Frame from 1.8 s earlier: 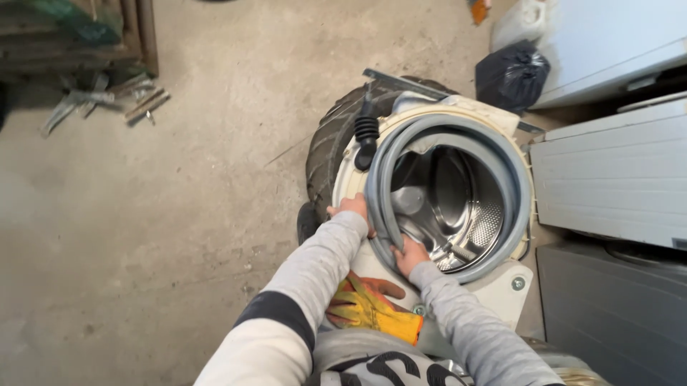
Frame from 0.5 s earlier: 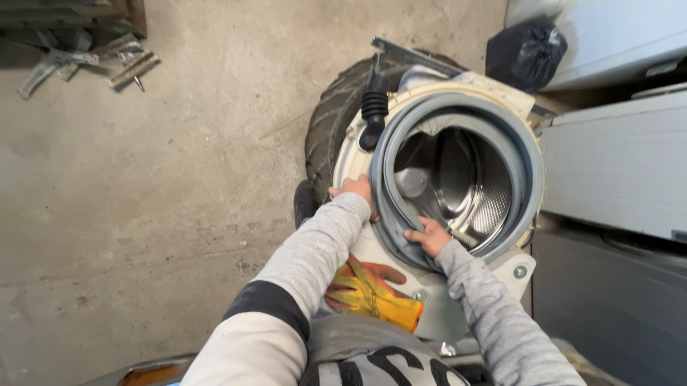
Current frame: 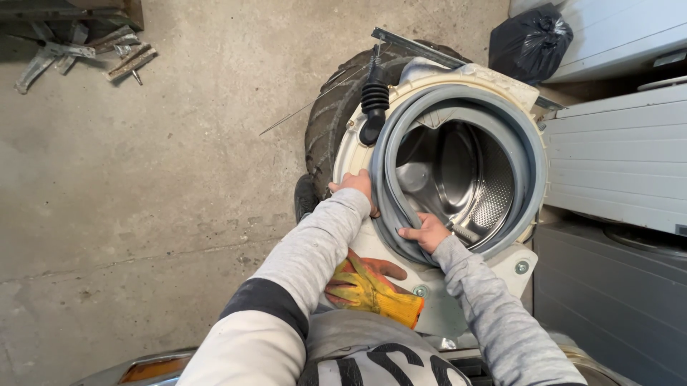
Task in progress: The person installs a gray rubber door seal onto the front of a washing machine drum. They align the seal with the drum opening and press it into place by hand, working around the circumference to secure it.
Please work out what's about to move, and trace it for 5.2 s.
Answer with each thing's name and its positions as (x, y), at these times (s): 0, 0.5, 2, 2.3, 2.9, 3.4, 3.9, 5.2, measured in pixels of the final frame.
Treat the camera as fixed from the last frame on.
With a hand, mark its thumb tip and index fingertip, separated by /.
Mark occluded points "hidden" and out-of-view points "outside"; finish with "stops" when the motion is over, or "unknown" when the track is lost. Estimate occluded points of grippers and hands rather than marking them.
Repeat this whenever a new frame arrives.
left hand: (380, 217)/(364, 180) (380, 218)/(363, 182) (380, 217)/(364, 181) (377, 214)/(363, 180) (381, 217)/(368, 187) (376, 216)/(364, 183) (374, 221)/(361, 185) (386, 230)/(366, 193)
right hand: (399, 230)/(397, 222) (399, 230)/(398, 218) (407, 221)/(402, 218) (383, 239)/(392, 218) (386, 237)/(397, 215) (383, 238)/(394, 221) (390, 247)/(385, 220) (385, 241)/(386, 222)

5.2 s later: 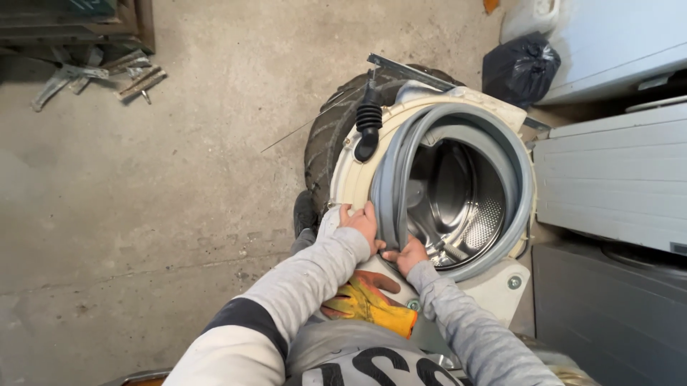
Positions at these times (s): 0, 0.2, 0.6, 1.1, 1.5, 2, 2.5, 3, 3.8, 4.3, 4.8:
gray rubber door seal: (452, 192) (453, 188) (448, 187) (451, 189) (444, 190) (442, 190) (451, 194) (453, 203) (456, 209) stops
left hand: (384, 243)/(366, 206) (384, 235)/(366, 205) (377, 224)/(361, 205) (383, 229)/(362, 204) (372, 243)/(347, 204) (364, 233)/(348, 220) (360, 213)/(344, 197) (371, 232)/(356, 203) (375, 236)/(362, 215) (362, 226)/(361, 213) (368, 229)/(363, 216)

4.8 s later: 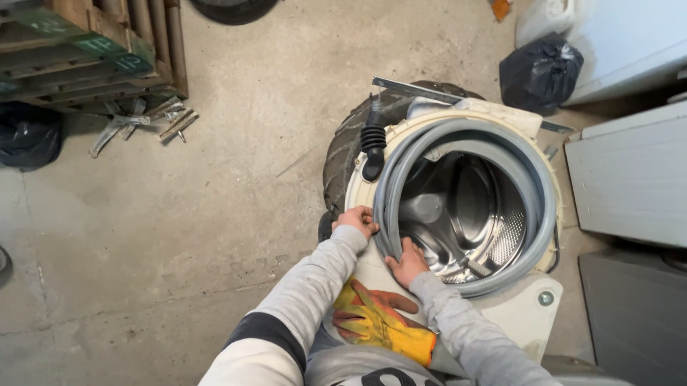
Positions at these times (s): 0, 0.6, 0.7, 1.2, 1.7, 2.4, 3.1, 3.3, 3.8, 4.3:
left hand: (377, 228)/(372, 216) (380, 229)/(376, 216) (381, 228)/(377, 216) (381, 230)/(378, 216) (377, 226)/(372, 216) (371, 217)/(366, 199) (373, 214)/(365, 195) (368, 207)/(363, 194) (366, 211)/(373, 198) (370, 197)/(369, 181)
right hand: (387, 259)/(401, 242) (383, 249)/(385, 217) (383, 249)/(386, 217) (384, 248)/(396, 216) (383, 243)/(396, 218) (381, 242)/(394, 222) (385, 236)/(392, 225) (381, 236)/(389, 224) (377, 231)/(386, 214) (383, 210)/(387, 207)

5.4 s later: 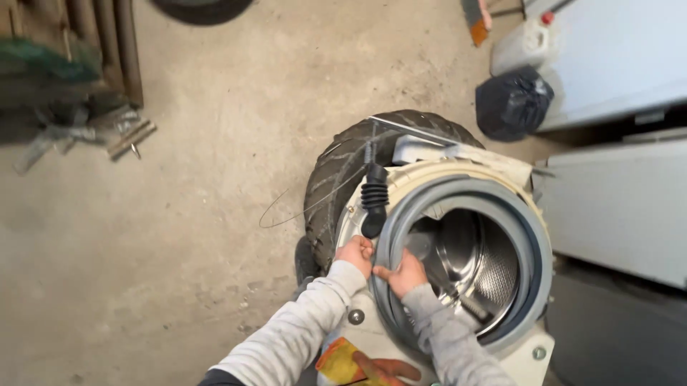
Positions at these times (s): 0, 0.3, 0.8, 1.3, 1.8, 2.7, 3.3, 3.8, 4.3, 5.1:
gray rubber door seal: (463, 266) (461, 266) (457, 271) (435, 265) (435, 265) (429, 270) (438, 275) (438, 276) (425, 273) (447, 279)
left hand: (366, 249)/(368, 248) (373, 257)/(371, 252) (365, 259)/(347, 242) (357, 252)/(335, 236) (491, 337)/(494, 331) (491, 313)/(489, 303) (507, 340)/(514, 326) (507, 346)/(510, 334) (481, 322)/(487, 321) outside/(497, 360)
right hand: (374, 272)/(385, 249) (376, 269)/(389, 248) (373, 267)/(395, 252) (395, 303)/(414, 288) outside (556, 355)/(557, 345) (546, 356)/(557, 349) (542, 356)/(558, 350) (546, 364)/(550, 340) (554, 361)/(566, 346)

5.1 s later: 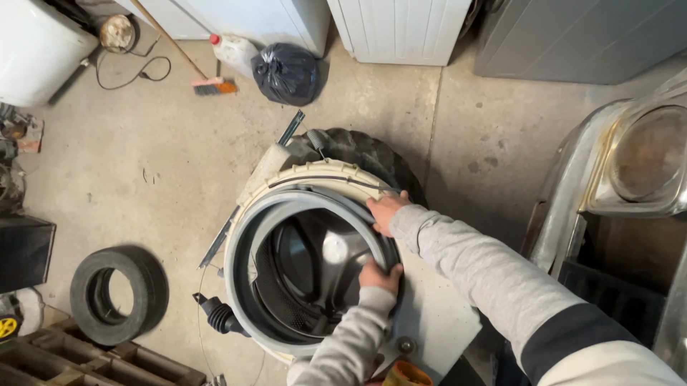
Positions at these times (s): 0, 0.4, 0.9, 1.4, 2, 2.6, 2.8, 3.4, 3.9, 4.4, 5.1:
gray rubber door seal: (312, 271) (313, 271) (312, 266) (313, 262) (312, 258) (309, 260) (311, 258) (300, 255) (305, 255) stops
left hand: (402, 271)/(384, 262) (398, 273)/(380, 265) (400, 272)/(383, 263) (396, 302)/(378, 287) (401, 260)/(379, 250) (399, 256)/(383, 250) (399, 252)/(385, 245) (393, 245)/(380, 232) (393, 245)/(376, 239) (394, 238)/(376, 234) (396, 237)/(377, 231)
right hand: (376, 229)/(374, 205) (374, 229)/(375, 209) (377, 231)/(377, 208) (380, 227)/(378, 207) (378, 220)/(374, 203) (377, 233)/(378, 209) (391, 238)/(378, 207) (381, 242)/(370, 223) (367, 201)/(367, 198) (374, 219)/(370, 203) (377, 217)/(371, 199)

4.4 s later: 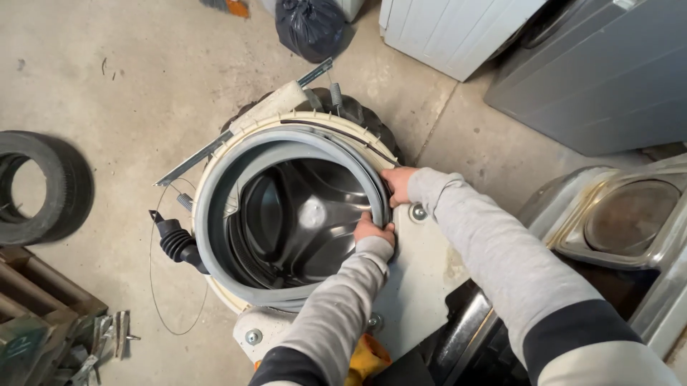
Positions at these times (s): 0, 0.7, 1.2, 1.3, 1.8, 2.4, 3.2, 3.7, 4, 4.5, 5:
left hand: (393, 224)/(376, 215) (396, 223)/(377, 212) (392, 236)/(375, 230) (394, 235)/(378, 230) (398, 235)/(379, 227) (395, 231)/(380, 226) (395, 230)/(377, 220) stops
right hand: (382, 198)/(380, 183) (385, 199)/(384, 179) (389, 197)/(386, 178) (389, 196)/(385, 178) (391, 207)/(386, 178) (394, 195)/(389, 178) (391, 194)/(389, 174) (389, 197)/(389, 177) (389, 197)/(387, 178) (392, 196)/(387, 181) (394, 189)/(392, 188)

